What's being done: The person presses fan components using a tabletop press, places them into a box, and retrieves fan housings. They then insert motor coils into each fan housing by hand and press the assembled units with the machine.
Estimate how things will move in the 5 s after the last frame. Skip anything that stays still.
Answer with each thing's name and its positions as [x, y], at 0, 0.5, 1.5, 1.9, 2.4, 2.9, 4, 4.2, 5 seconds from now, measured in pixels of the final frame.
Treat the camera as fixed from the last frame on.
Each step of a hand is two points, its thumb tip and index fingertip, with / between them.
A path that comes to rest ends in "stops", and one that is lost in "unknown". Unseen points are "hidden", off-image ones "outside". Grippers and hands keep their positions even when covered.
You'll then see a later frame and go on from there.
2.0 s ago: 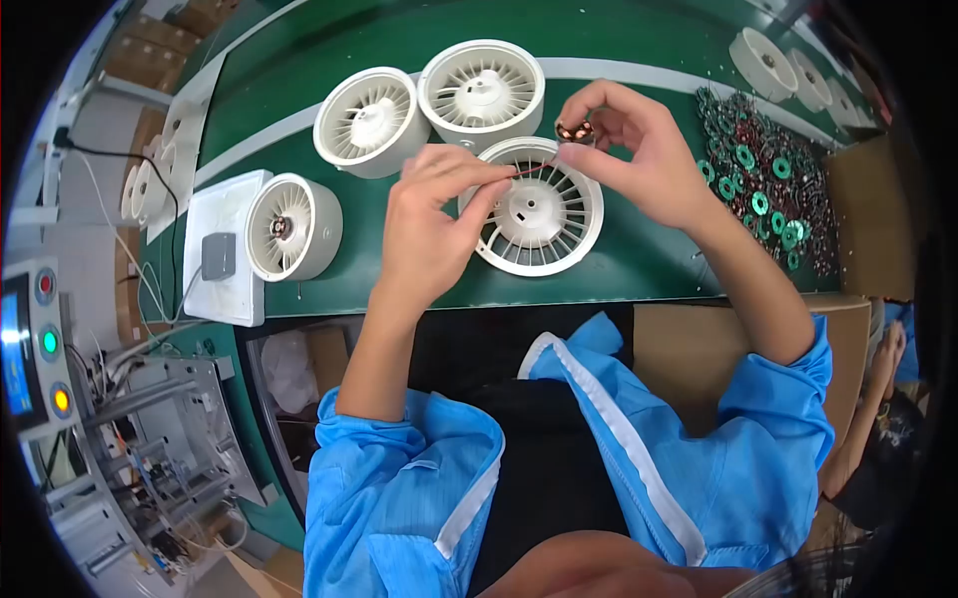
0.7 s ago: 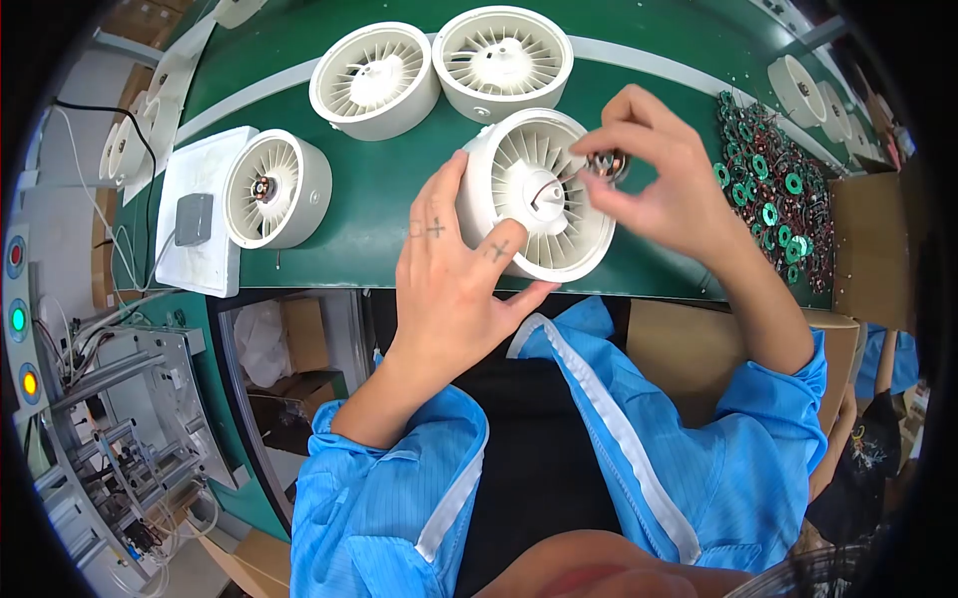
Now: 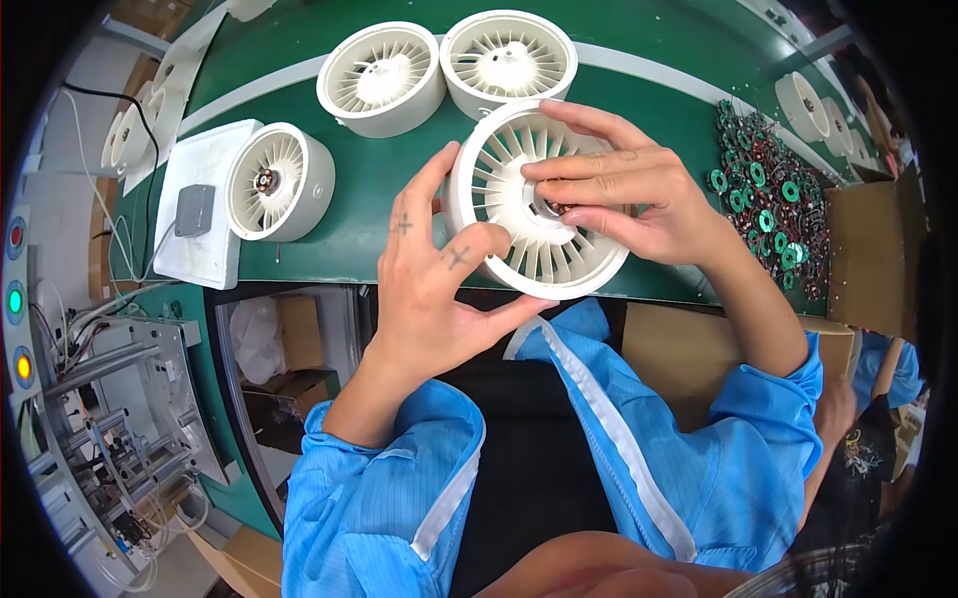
white fan housing: [539, 200] [250, 35] [287, 77] stops
white fan housing: [507, 64] [507, 64] [564, 136] [586, 149] [586, 149] [573, 154] [315, 146] [295, 60] [388, 53]
white fan housing: [380, 79] [380, 79] [380, 79] [380, 79] [380, 79] [380, 79] [380, 79] [438, 99] [545, 172]
copper motor coil: [555, 199] [232, 41] [282, 75] stops
copper motor coil: hidden hidden [728, 116] [653, 104] [617, 92] [601, 129] [313, 142] [285, 54] [384, 45]
left hand: [544, 292]/[504, 242] [277, 81]/[243, 96] [577, 215]/[600, 180] [655, 183]/[646, 170] [560, 128]/[559, 114] [547, 235]/[536, 175] [372, 233]/[301, 234] [318, 114]/[261, 122] [521, 225]/[519, 176]
right hand: [572, 223]/[539, 191] [750, 47]/[744, 28] [730, 129]/[709, 111] [672, 130]/[646, 77] [626, 117]/[615, 81] [604, 153]/[590, 116] [446, 94]/[433, 63] [495, 121]/[499, 99] [721, 61]/[724, 42]

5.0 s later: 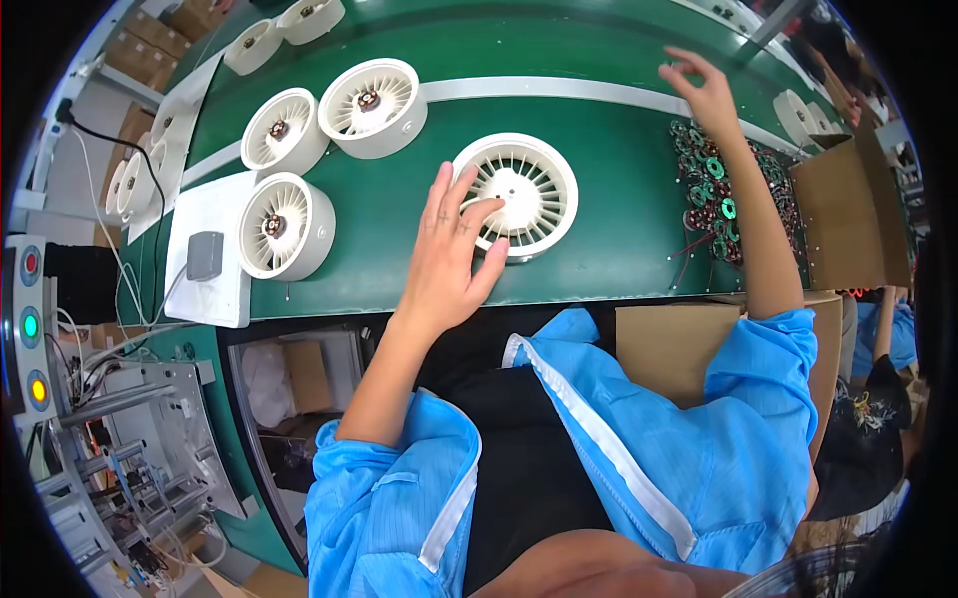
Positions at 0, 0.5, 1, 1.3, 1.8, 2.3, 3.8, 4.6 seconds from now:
white fan housing: [513, 196] [532, 199] [532, 199] [532, 199] [518, 199] [509, 194] [350, 171] [372, 193]
white fan housing: hidden hidden hidden hidden hidden hidden outside [534, 143]
copper motor coil: hidden [584, 97] [575, 130] [560, 146] [544, 172] [525, 189] [354, 173] [364, 190]
left hand: [500, 245]/[493, 203] [585, 172]/[578, 146] [517, 179]/[524, 163] [503, 187]/[508, 169] [513, 268]/[486, 219] [522, 274]/[489, 237] [353, 173]/[335, 121] [344, 170]/[347, 131]
right hand: [663, 70]/[664, 51] [603, 97]/[580, 72] [571, 142]/[572, 123] [556, 159]/[551, 146] [545, 196]/[532, 170] [531, 211]/[520, 180] [378, 7]/outside [585, 190]/[582, 161]

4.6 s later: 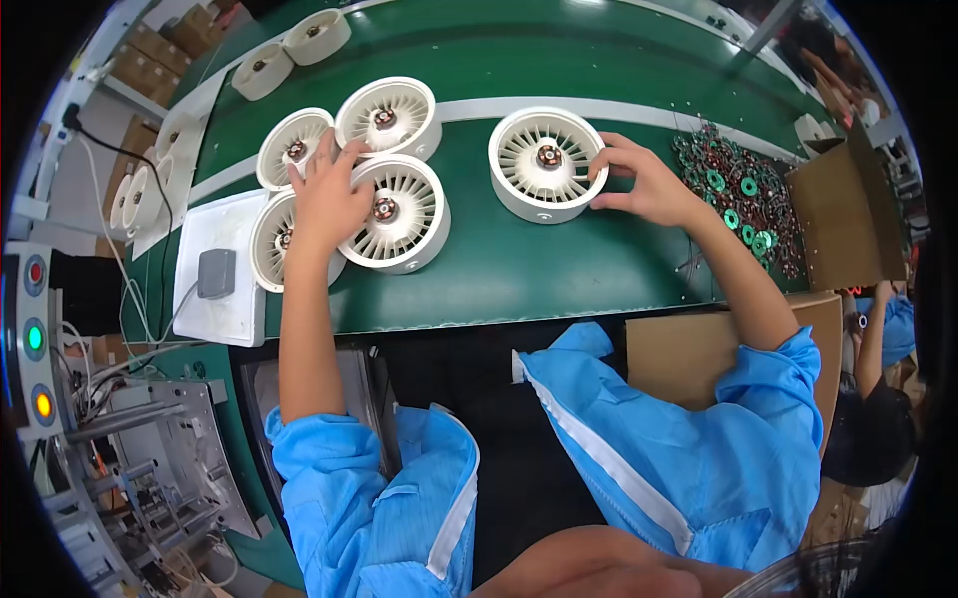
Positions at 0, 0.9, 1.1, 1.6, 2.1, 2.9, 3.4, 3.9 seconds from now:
white fan housing: [392, 212] [387, 238] stops
white fan housing: [548, 163] [484, 144] stops
copper motor coil: [385, 209] [380, 237] stops
left hand: [362, 189]/[364, 150] [357, 210]/[357, 168] [356, 211]/[357, 169] [368, 460]/[363, 434] outside outside outside unknown
right hand: [598, 207]/[595, 180] [658, 117]/[649, 88] [676, 144]/[683, 130] [645, 116]/[642, 102] [364, 348]/[346, 324] [358, 325]/[344, 305] [363, 307]/[350, 287] unknown

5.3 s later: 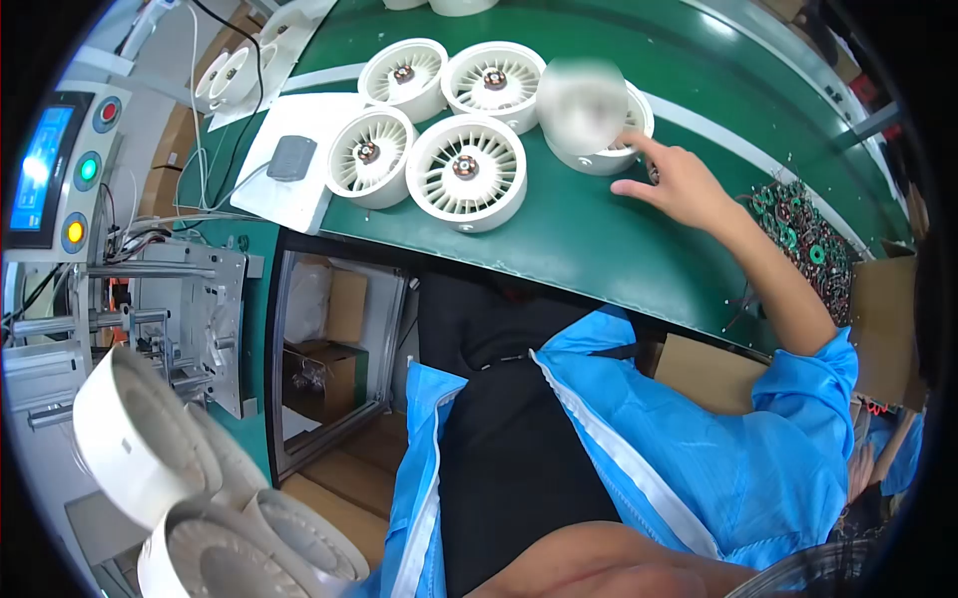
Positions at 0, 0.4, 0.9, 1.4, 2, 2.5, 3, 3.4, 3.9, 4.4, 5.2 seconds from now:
white fan housing: [597, 123] [506, 51] [420, 79] [361, 107] stops
white fan housing: hidden hidden hidden [610, 226] [591, 189] stops
white fan housing: hidden hidden hidden [714, 277] [687, 259] stops
white fan housing: hidden hidden hidden [739, 171] [705, 155] stops
white fan housing: hidden hidden hidden [642, 108] [614, 92] stops
white fan housing: hidden outside outside outside outside outside [329, 41] [348, 31] stops
white fan housing: hidden outside outside outside outside outside outside outside outside [395, 15] [458, 7]
copper motor coil: [654, 170] [609, 93] hidden hidden [816, 181] hidden hidden hidden [819, 177] [798, 162] [660, 152]
left hand: [310, 373]/[283, 350] [317, 344]/[297, 325] [324, 303]/[307, 262] [664, 214]/[691, 229] outside outside [319, 24]/[329, 9] outside [438, 17]/[452, 7] [382, 22]/[392, 8] [606, 167]/[602, 168]
right hand: [622, 184]/[620, 138] [551, 108]/[546, 84] [505, 54]/[495, 21] [815, 147]/[811, 140] [801, 141]/[798, 136] [798, 158]/[794, 152] [795, 163]/[792, 160] [796, 158]/[794, 155] [802, 146]/[802, 133] [812, 138]/[802, 123] [654, 165]/[642, 131]

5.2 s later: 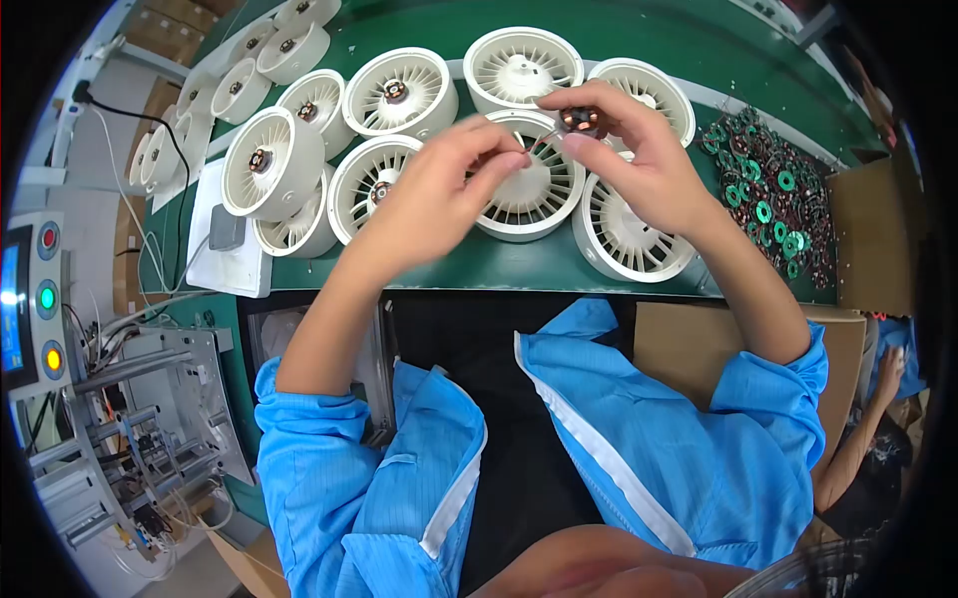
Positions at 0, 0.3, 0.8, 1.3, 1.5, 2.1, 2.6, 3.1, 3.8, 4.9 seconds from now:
white fan housing: [524, 176] [524, 176] [524, 176] [524, 175] [519, 167] [516, 164] [388, 149] [377, 142] stops
white fan housing: [636, 227] [636, 227] [636, 227] [636, 227] [636, 227] [636, 227] [636, 227] [636, 227] [576, 200] [577, 178]
copper motor coil: [579, 121] [581, 121] [572, 135] [543, 154] [542, 159] [531, 170] [387, 145] [368, 135] stops
copper motor coil: hidden hidden hidden hidden hidden hidden hidden [734, 109] [758, 60] [609, 126]
left hand: [517, 158]/[516, 159] [527, 141]/[528, 127] [523, 147]/[521, 134] [484, 133]/[478, 113] [468, 124]/[454, 103] [450, 149]/[430, 110] [332, 150]/[311, 128] [597, 238]/[612, 192] [537, 220]/[548, 181] [538, 169]/[545, 156]
right hand: [570, 142]/[547, 106] [564, 141]/[566, 116] [562, 158]/[562, 129] [543, 176]/[542, 134] [541, 189]/[534, 138] [526, 196]/[523, 146] [710, 91]/[709, 68] [718, 114]/[712, 101] [784, 57]/[750, 38] [604, 141]/[587, 114]

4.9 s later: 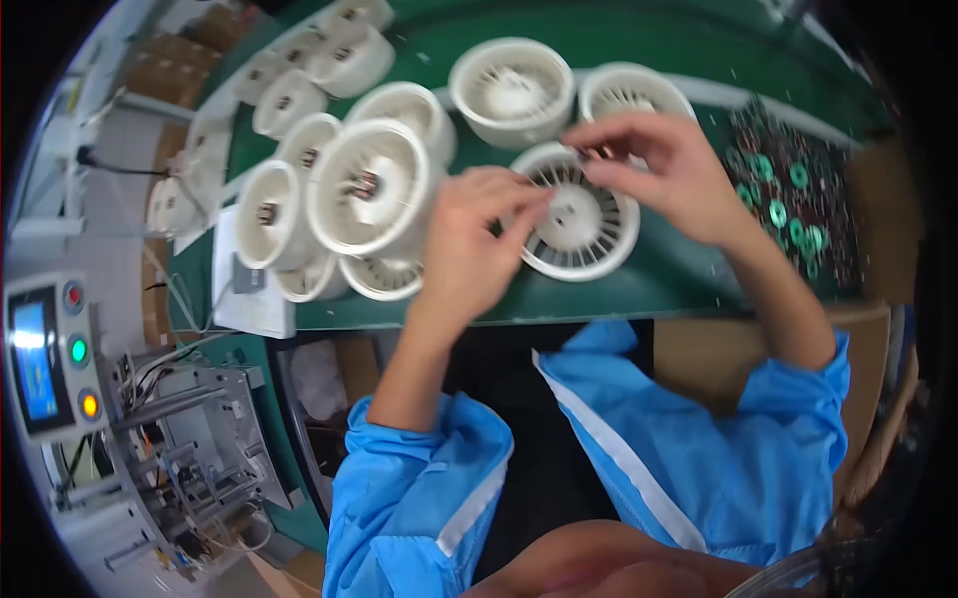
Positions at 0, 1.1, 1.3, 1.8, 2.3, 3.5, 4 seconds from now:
white fan housing: [573, 212] [573, 212] [573, 212] [565, 225] [553, 230] [327, 77] [327, 113]
white fan housing: [636, 100] [636, 100] [636, 100] [636, 100] [636, 100] [625, 124] [617, 143]
copper motor coil: [599, 152] [591, 159] [595, 181] [608, 178] [577, 212] hidden [318, 111]
left hand: [532, 205]/[538, 191] [559, 221]/[552, 199] [583, 275]/[542, 224] [582, 300]/[547, 260] [575, 316]/[528, 275] [314, 123]/[277, 129] [276, 154]/[279, 125]
right hand: [594, 173]/[574, 144] [596, 185]/[580, 156] [600, 203]/[585, 174] [597, 206]/[593, 176] [594, 245]/[561, 215] [640, 140]/[649, 131] [687, 114]/[680, 99]

